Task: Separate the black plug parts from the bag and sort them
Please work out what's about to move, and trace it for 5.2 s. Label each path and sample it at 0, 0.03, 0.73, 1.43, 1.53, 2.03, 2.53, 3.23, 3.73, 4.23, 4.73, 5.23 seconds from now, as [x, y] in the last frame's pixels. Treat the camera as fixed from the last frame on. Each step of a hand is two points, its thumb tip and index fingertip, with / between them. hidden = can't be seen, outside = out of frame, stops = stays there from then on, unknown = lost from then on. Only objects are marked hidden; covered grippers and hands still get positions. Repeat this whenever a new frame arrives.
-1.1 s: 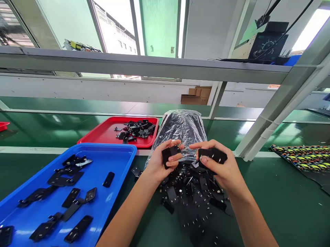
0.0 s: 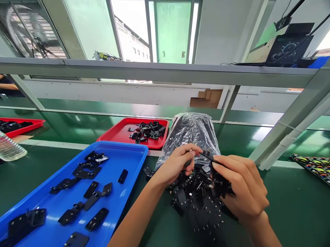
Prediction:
bunch of black plug parts: [221, 180] [219, 180] [229, 167] [232, 167] [233, 168] [245, 162] [246, 162] [246, 164] outside outside outside outside
black two-pin plug plate: hidden hidden hidden hidden hidden [188, 159] [186, 159] [184, 171] outside outside outside outside
black two-pin plug plate: hidden hidden [191, 159] [210, 165] [211, 166] [223, 158] [225, 157] [225, 158] outside outside outside outside
left hand: [197, 151]/[200, 154] [197, 150]/[201, 156] [192, 148]/[188, 160] [208, 154]/[205, 165] [209, 155]/[204, 168] [175, 140]/[197, 137] [162, 141]/[183, 128] [160, 143]/[181, 127] [188, 233]/[196, 212] [192, 243]/[220, 241] outside [180, 240]/[221, 244]
right hand: [219, 176]/[205, 169] [220, 177]/[206, 169] [214, 163]/[211, 158] [218, 163]/[218, 162] [218, 163]/[218, 162] [230, 155]/[230, 153] [231, 154]/[231, 151] [231, 154]/[233, 151] outside outside outside outside

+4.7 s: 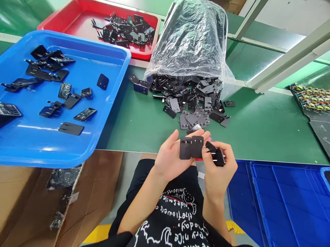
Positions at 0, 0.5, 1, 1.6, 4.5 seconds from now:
bunch of black plug parts: [217, 154] [232, 152] [233, 152] [231, 151] hidden
black two-pin plug plate: [186, 148] [179, 148] [179, 148] [177, 147] hidden
black two-pin plug plate: [197, 147] [193, 146] [193, 145] [190, 143] hidden
left hand: [180, 130]/[204, 131] [164, 125]/[201, 126] [165, 126]/[200, 126] [160, 126]/[196, 124] unknown
right hand: [205, 148]/[210, 147] [238, 143]/[238, 142] [240, 145]/[238, 143] [238, 145]/[237, 142] [179, 113]/[180, 83]

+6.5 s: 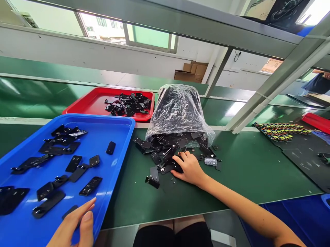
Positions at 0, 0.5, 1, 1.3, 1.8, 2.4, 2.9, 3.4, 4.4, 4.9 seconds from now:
handful of black plug parts: hidden hidden hidden [183, 152] [179, 179] [178, 182] [178, 184] [180, 187] stops
right hand: [172, 170]/[173, 158] [174, 165]/[174, 154] [170, 165]/[170, 160] [178, 153]/[180, 152] [172, 198]/[168, 184] [193, 170]/[188, 166] [197, 171]/[196, 171] [196, 176]/[190, 173] [205, 167]/[201, 170] [206, 166]/[202, 169]

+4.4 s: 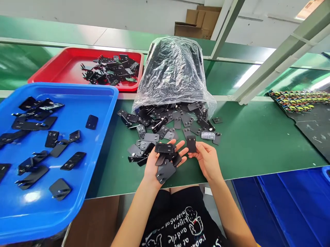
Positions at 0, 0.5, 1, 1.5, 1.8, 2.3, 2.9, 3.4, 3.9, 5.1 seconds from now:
black two-pin plug plate: [191, 144] [192, 144] [173, 127] hidden hidden hidden hidden hidden hidden hidden
black two-pin plug plate: hidden hidden hidden hidden [165, 152] [185, 148] [186, 148] [165, 140] hidden hidden
left hand: [163, 144]/[174, 141] [163, 144]/[174, 140] [161, 146]/[171, 145] [162, 147]/[173, 147] [163, 147]/[174, 148] [165, 146]/[175, 145] [166, 145]/[176, 145] [163, 145]/[174, 144] [161, 147]/[172, 146] [155, 145]/[164, 142]
right hand: [196, 143]/[191, 145] [197, 142]/[193, 144] [167, 118]/[171, 127] [157, 147]/[155, 146] [164, 155]/[166, 155] [192, 149]/[186, 150] [191, 149]/[193, 139] [166, 142]/[169, 137] [165, 135]/[164, 137] [189, 150]/[189, 149]

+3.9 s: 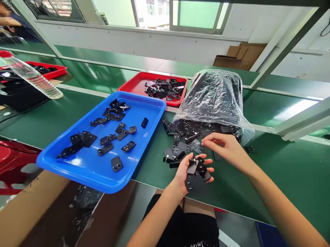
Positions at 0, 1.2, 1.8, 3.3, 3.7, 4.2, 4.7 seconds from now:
black two-pin plug plate: hidden hidden hidden hidden [202, 168] [208, 165] [216, 164]
left hand: [194, 154]/[204, 157] [189, 151]/[197, 151] [191, 151]/[200, 152] [188, 152]/[198, 154] [187, 152]/[199, 148] [188, 150]/[201, 146] [193, 151]/[204, 150]
right hand: [204, 144]/[202, 146] [221, 165]/[220, 165] [222, 163]/[220, 164] [186, 127]/[185, 129] [207, 172]/[203, 163] [214, 170]/[213, 175] [216, 171]/[220, 182]

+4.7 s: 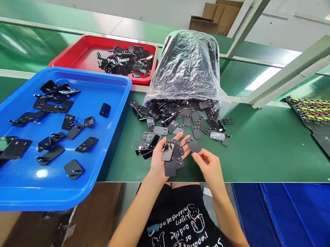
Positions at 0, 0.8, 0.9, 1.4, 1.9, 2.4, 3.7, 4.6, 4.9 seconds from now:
handful of black plug parts: [173, 157] [174, 157] [174, 157] [172, 153] [173, 156] [175, 156] [176, 156] [173, 151] [171, 149]
black two-pin plug plate: [194, 145] [193, 147] [193, 147] [189, 143] [190, 146] [193, 147] [189, 147] [184, 142] [182, 140]
black two-pin plug plate: [168, 152] [169, 154] [169, 154] [168, 152] [200, 148] [203, 147] [196, 146] [188, 140] [186, 138]
black two-pin plug plate: hidden hidden hidden hidden hidden hidden [173, 166] [167, 165] [154, 164]
left hand: [168, 137]/[182, 133] [169, 137]/[183, 133] [169, 137]/[183, 133] [167, 137]/[180, 132] [166, 137]/[180, 132] [169, 138]/[183, 133] [170, 137]/[184, 132] [157, 136]/[175, 127] [156, 136]/[173, 127]
right hand: [194, 153]/[198, 163] [192, 157]/[193, 164] [193, 156]/[193, 162] [170, 156]/[173, 159] [203, 149]/[202, 156] [208, 147]/[206, 153] [199, 147]/[198, 154] [173, 176]/[167, 167] [160, 178]/[156, 171]

